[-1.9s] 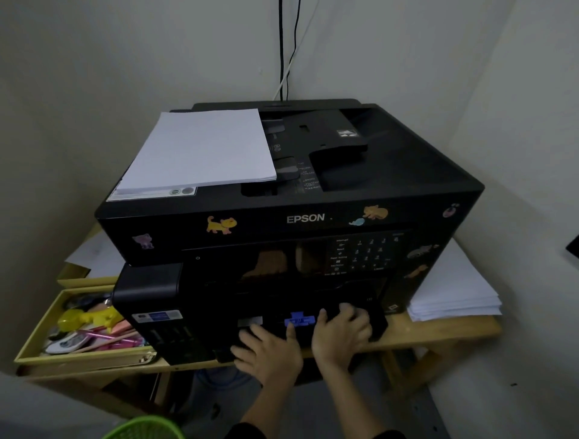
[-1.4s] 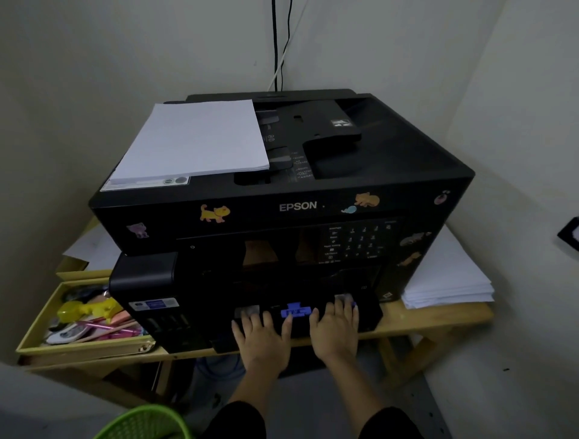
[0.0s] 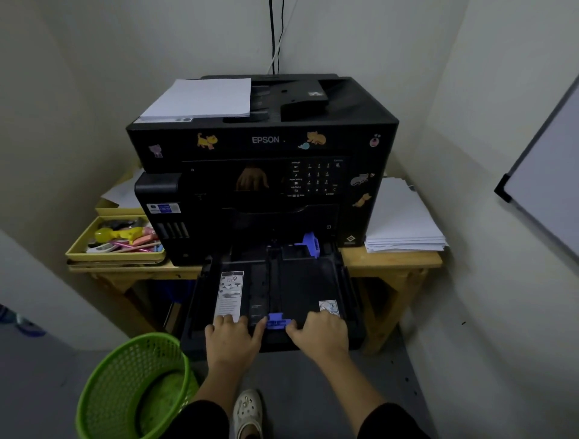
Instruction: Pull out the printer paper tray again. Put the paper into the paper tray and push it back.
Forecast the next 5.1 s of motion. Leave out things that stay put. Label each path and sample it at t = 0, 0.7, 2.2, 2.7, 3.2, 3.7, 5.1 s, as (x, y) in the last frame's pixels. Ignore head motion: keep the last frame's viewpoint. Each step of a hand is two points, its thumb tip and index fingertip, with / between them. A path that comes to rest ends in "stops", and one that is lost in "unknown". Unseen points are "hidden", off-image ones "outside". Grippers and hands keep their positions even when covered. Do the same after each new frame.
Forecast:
stack of white paper: (203, 99) (203, 99) (206, 95) (210, 65) (189, 13) (196, 17) (275, 280)
left hand: (263, 320)/(243, 326) (266, 316)/(239, 323) (198, 98)/(187, 99) (171, 69)/(167, 76) (159, 61)/(145, 40) (159, 59)/(142, 36) (229, 303)/(228, 293)
right hand: (293, 316)/(311, 327) (290, 309)/(307, 320) (239, 87)/(242, 88) (256, 63)/(259, 65) (237, 56)/(246, 44) (248, 58)/(245, 51) (322, 304)/(312, 301)

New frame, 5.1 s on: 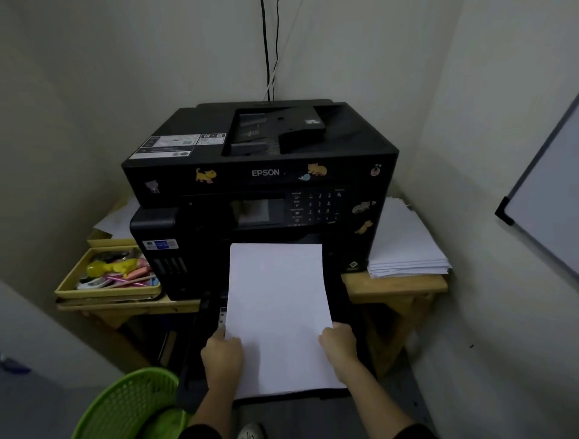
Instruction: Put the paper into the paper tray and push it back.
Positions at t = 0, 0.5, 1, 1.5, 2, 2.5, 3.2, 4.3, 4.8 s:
black printer paper tray: (271, 348) (271, 348) (271, 348) (271, 348) (271, 348) (271, 348) (275, 336) (277, 301) (275, 280)
stack of white paper: (279, 317) (278, 321) (276, 323) (277, 314) (276, 308) (276, 311) (274, 311) (272, 282) (272, 265)
left hand: (231, 343)/(229, 331) (224, 333)/(223, 338) (225, 340)/(232, 345) (228, 330)/(234, 335) (231, 316)/(232, 317) (237, 318)/(225, 316) (281, 410)/(273, 329) (266, 335)/(276, 293) (261, 294)/(255, 261)
right hand: (329, 340)/(319, 339) (322, 333)/(318, 336) (324, 337)/(320, 339) (321, 326)/(318, 328) (317, 314)/(311, 309) (311, 312)/(321, 301) (295, 413)/(296, 329) (302, 329)/(296, 289) (299, 295)/(302, 260)

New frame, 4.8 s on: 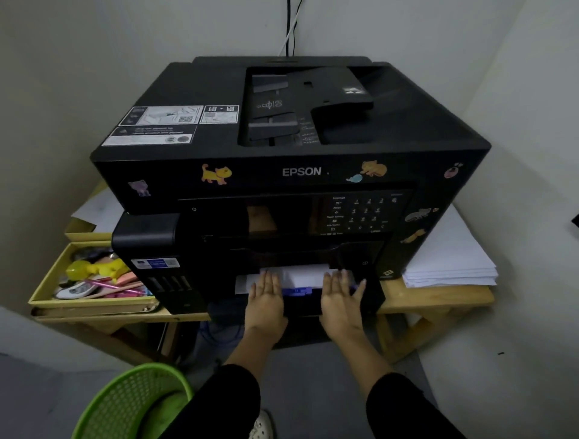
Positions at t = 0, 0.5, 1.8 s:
black printer paper tray: (295, 290) (296, 287) (301, 265)
left hand: (281, 311)/(272, 268) (271, 276)/(243, 318) (247, 242)/(255, 257)
right hand: (325, 311)/(329, 268) (343, 273)/(364, 300) (362, 241)/(350, 258)

